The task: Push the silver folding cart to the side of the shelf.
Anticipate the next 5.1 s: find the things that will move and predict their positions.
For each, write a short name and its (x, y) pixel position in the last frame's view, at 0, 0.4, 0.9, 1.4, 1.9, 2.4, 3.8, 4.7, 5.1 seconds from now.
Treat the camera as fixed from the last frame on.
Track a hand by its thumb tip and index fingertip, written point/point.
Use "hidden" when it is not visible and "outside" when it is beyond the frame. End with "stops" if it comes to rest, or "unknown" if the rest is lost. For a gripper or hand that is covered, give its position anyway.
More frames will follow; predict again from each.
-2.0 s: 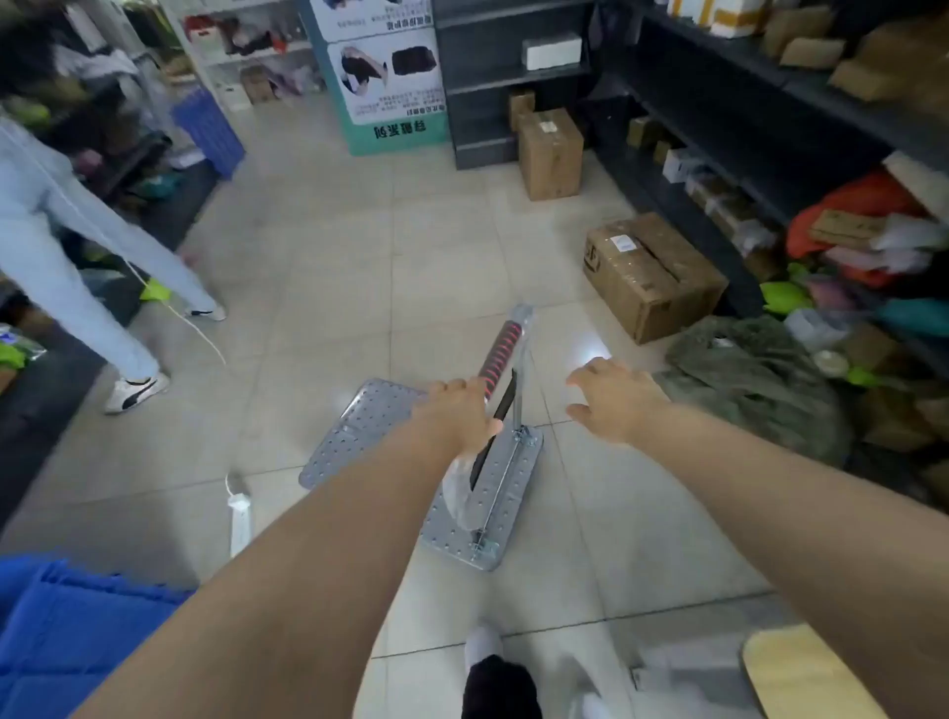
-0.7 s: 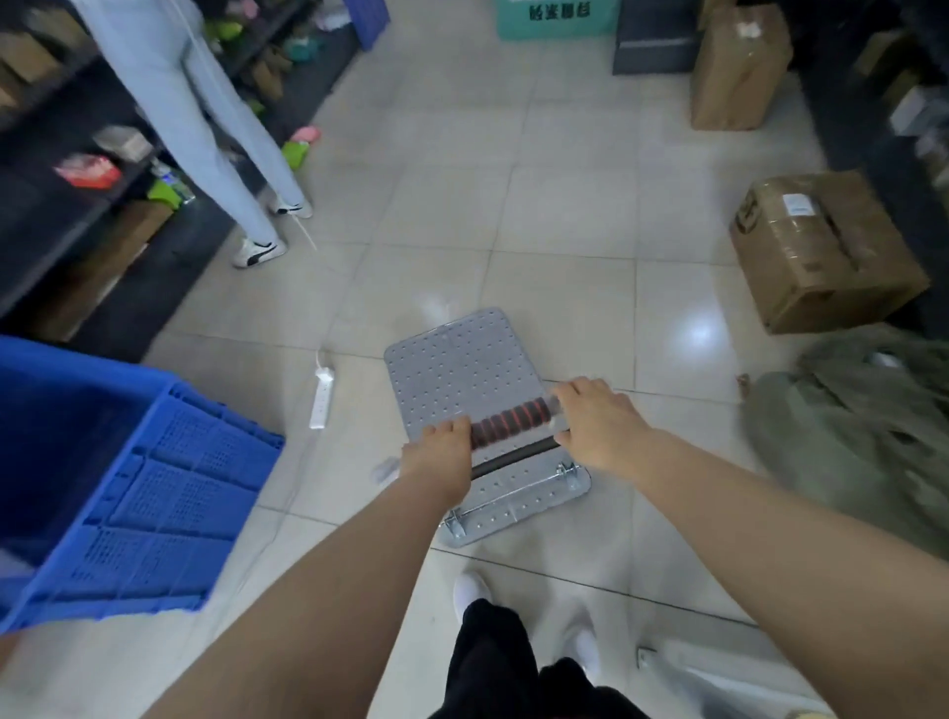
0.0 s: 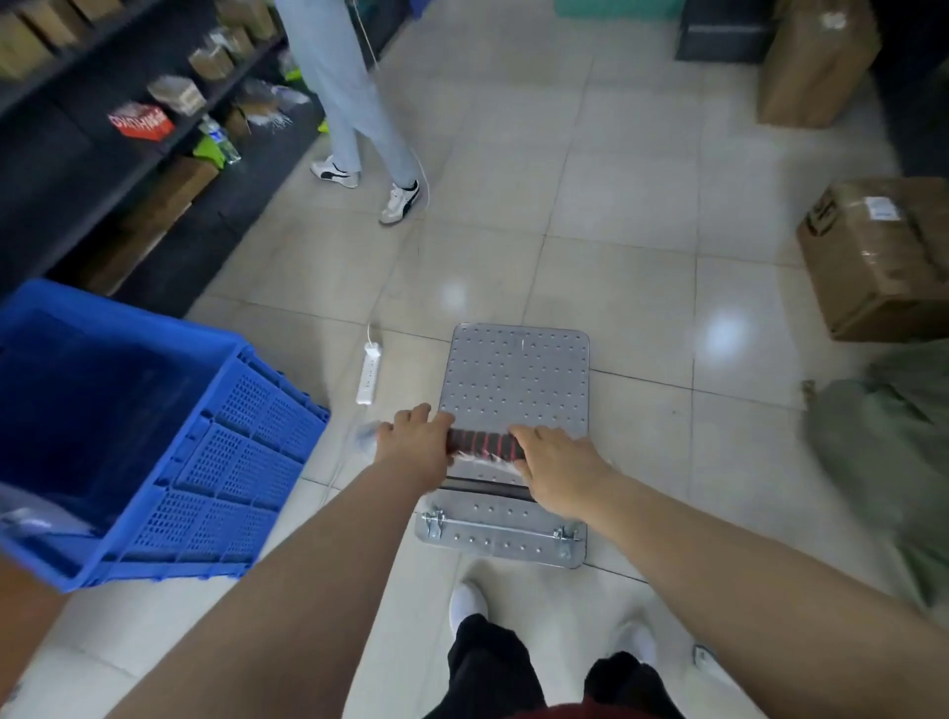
silver folding cart: (510, 430) (493, 429) (510, 400) (511, 351) (505, 293) (526, 244) (547, 113) (573, 46) (580, 20)
left hand: (445, 451)/(448, 415) (397, 437)/(429, 408) (442, 388)/(459, 370) (435, 314)/(450, 297) (446, 235)/(466, 224) (491, 171)/(501, 162) (518, 25)/(528, 21) outside outside
right hand: (519, 460)/(512, 428) (502, 443)/(505, 420) (540, 388)/(541, 370) (528, 312)/(530, 297) (522, 234)/(525, 225) (552, 164)/(553, 159) (568, 13)/(569, 14) outside outside

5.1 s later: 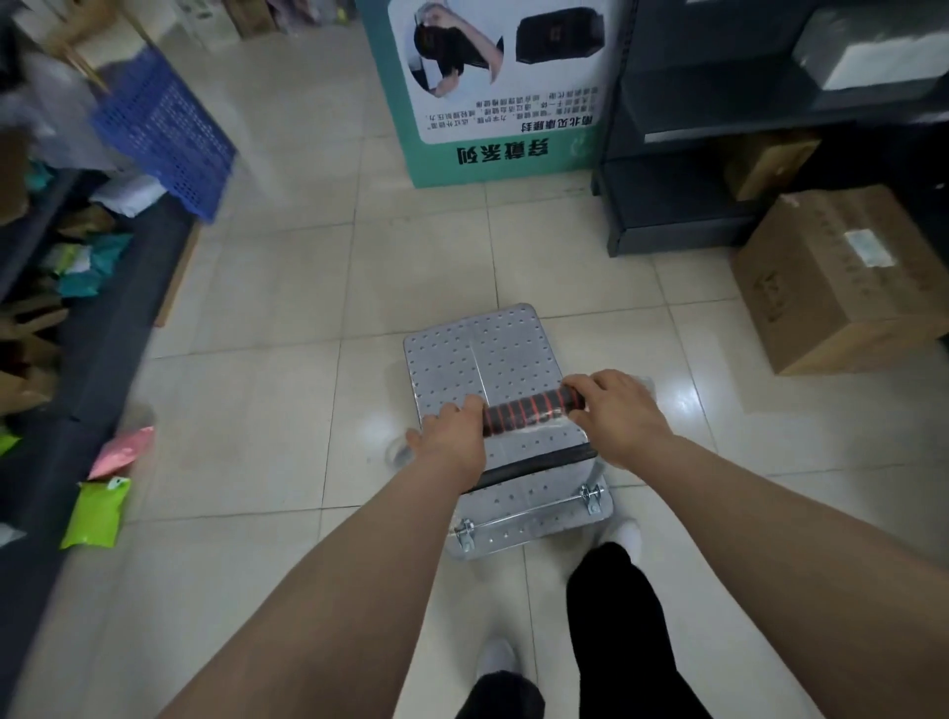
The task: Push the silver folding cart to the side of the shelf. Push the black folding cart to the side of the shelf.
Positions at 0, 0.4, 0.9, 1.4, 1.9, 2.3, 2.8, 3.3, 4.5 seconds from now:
silver folding cart: (501, 421) (500, 341) (472, 274) (435, 211) (432, 198) (432, 194) (428, 202) (428, 202) hidden
left hand: (465, 443)/(477, 412) (461, 324)/(464, 305) (430, 219)/(437, 205) (404, 165)/(406, 153) (401, 142)/(398, 134) (402, 130)/(391, 112) (384, 216)/(362, 212) (421, 406)/(379, 423) unknown
right hand: (570, 406)/(563, 382) (543, 282)/(536, 270) (506, 177)/(496, 168) (470, 130)/(464, 123) (462, 111)/(454, 109) (450, 111)/(440, 94) (413, 174)/(403, 176) (408, 332)/(381, 342) unknown

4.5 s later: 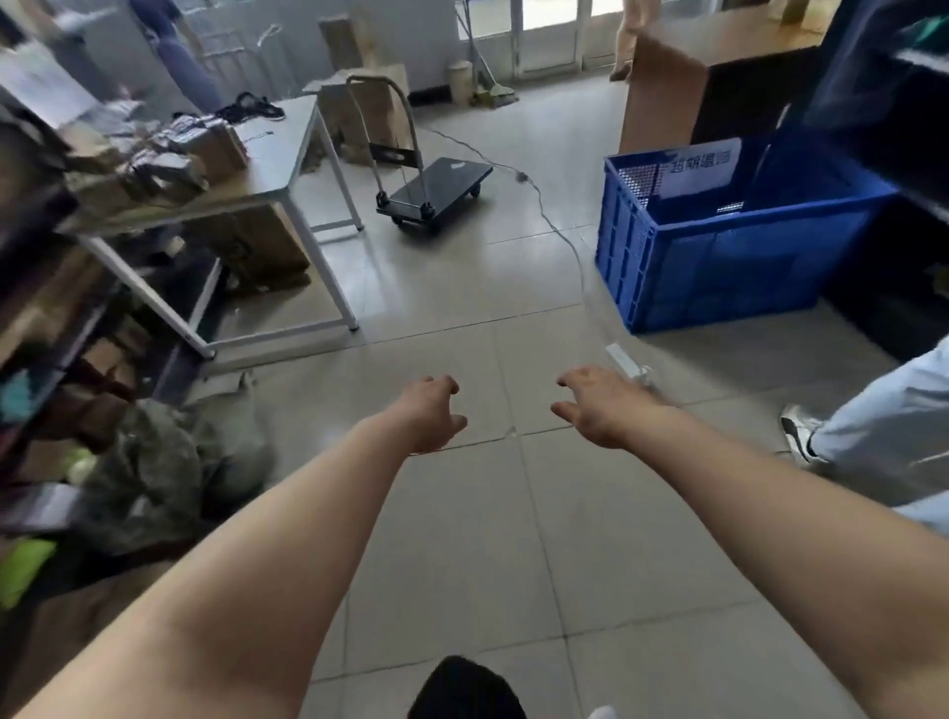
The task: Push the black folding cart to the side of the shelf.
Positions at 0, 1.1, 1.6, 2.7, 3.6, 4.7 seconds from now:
black folding cart: (427, 185) (427, 185) (427, 185) (427, 185) (430, 180) (467, 196)
left hand: (462, 415)/(450, 385) (377, 184)/(371, 181) (362, 138)/(354, 137) (363, 74)/(359, 73) (368, 84)/(370, 84) (401, 92)/(409, 92)
right hand: (552, 400)/(560, 376) (419, 175)/(429, 176) (407, 130)/(417, 131) (396, 68)/(403, 71) (385, 76)/(388, 85) (423, 91)/(426, 93)

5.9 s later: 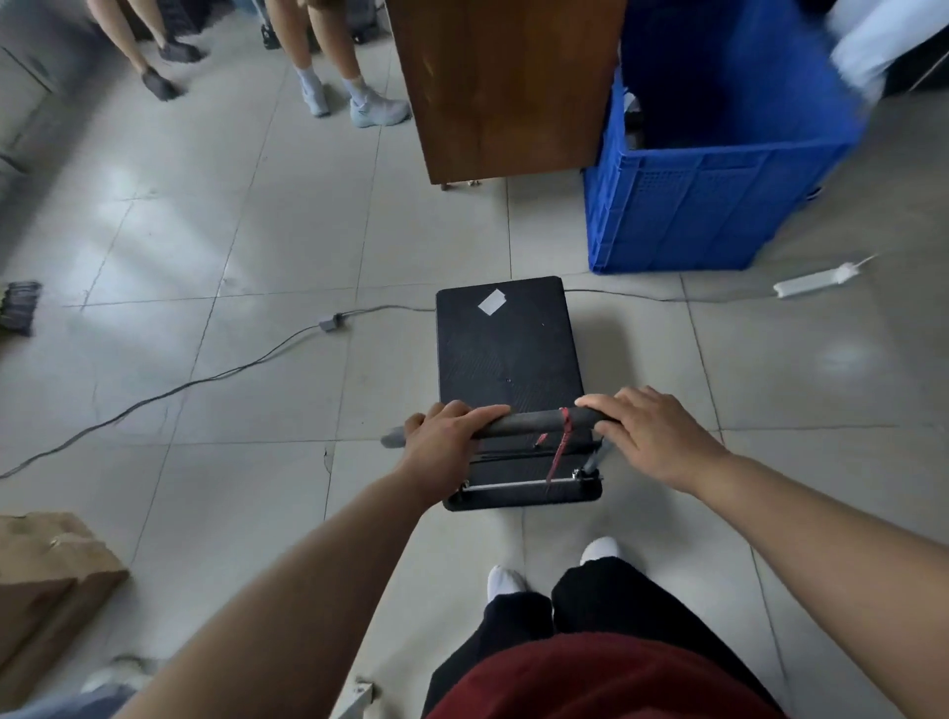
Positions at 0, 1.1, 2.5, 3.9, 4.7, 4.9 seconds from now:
black folding cart: (513, 391) (676, 379) (892, 472) outside outside outside
left hand: (471, 428)/(506, 398) (612, 376)/(670, 380) (819, 427)/(857, 434) outside outside outside
right hand: (597, 424)/(579, 399) (734, 466)/(736, 439) (902, 559)/(919, 524) outside outside outside

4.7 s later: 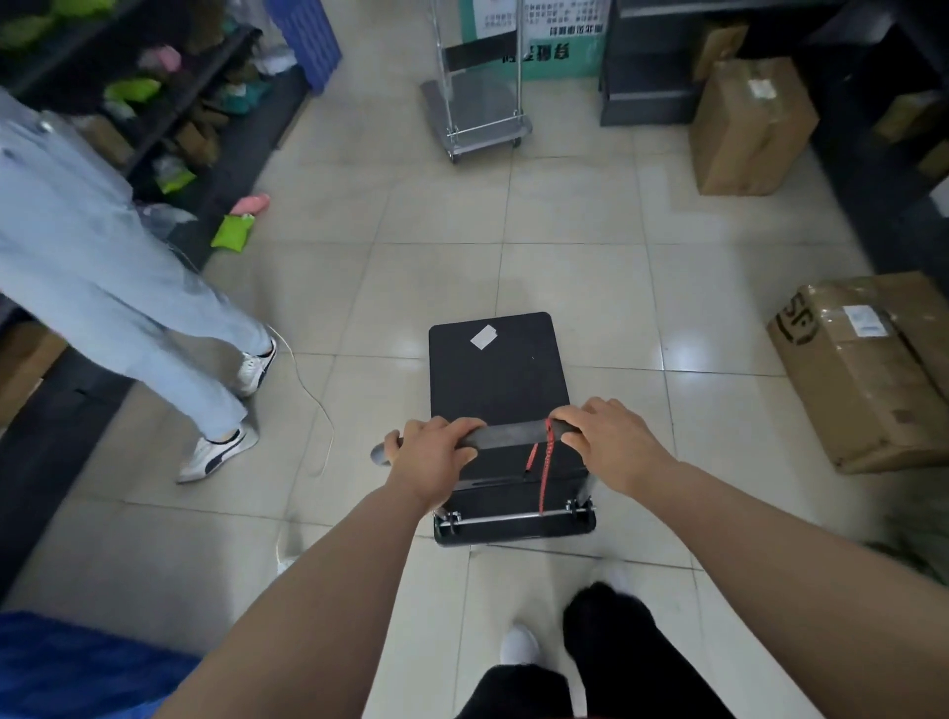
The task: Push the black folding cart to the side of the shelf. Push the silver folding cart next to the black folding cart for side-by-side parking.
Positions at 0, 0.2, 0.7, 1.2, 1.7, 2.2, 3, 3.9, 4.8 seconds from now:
silver folding cart: (477, 107) (477, 107) (477, 107) (477, 107) (477, 107) (477, 107) (477, 107) (477, 107) outside
black folding cart: (504, 421) (506, 348) (505, 210) (464, 135) (470, 84) (481, 56) (465, 272) stops
left hand: (466, 439)/(481, 420) (465, 361)/(480, 348) (474, 224)/(484, 216) (447, 143)/(455, 140) (444, 91)/(451, 90) (471, 63)/(475, 61) (497, 21)/(494, 33) outside outside
right hand: (566, 428)/(553, 412) (555, 346)/(543, 337) (544, 207)/(535, 204) (504, 131)/(498, 129) (495, 81)/(490, 82) (516, 47)/(509, 49) (540, 6)/(540, 12) outside outside

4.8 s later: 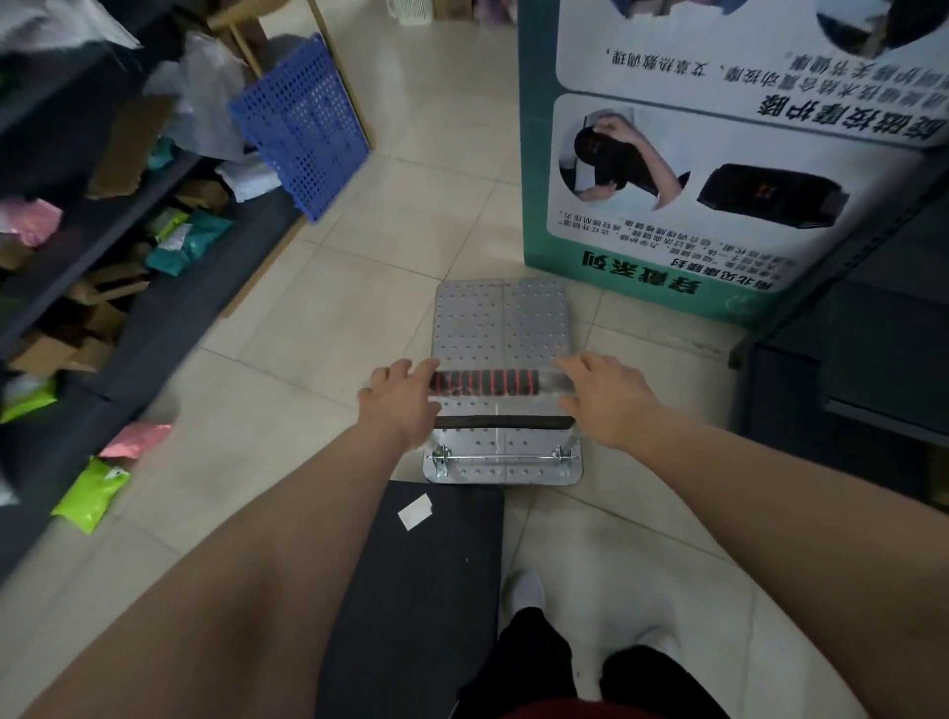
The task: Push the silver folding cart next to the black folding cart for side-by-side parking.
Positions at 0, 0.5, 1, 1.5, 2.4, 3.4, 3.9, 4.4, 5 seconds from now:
silver folding cart: (503, 381) (504, 378) (524, 383) (584, 411) (701, 460) (728, 359) (749, 348) (816, 396) (839, 459)
left hand: (437, 400)/(432, 354) (459, 391)/(464, 364) (520, 413)/(519, 391) (623, 463)/(617, 439) (736, 494)/(736, 471) (739, 343)/(738, 330) (744, 345)/(745, 330) (749, 395)/(752, 344) (610, 579)/(577, 530)
right hand: (562, 392)/(560, 358) (554, 386)/(555, 380) (619, 397)/(615, 390) (732, 453)/(720, 440) (870, 517)/(857, 503) (850, 373)/(844, 370) (861, 370)/(853, 363) (866, 420)/(861, 366) (719, 543)/(698, 495)

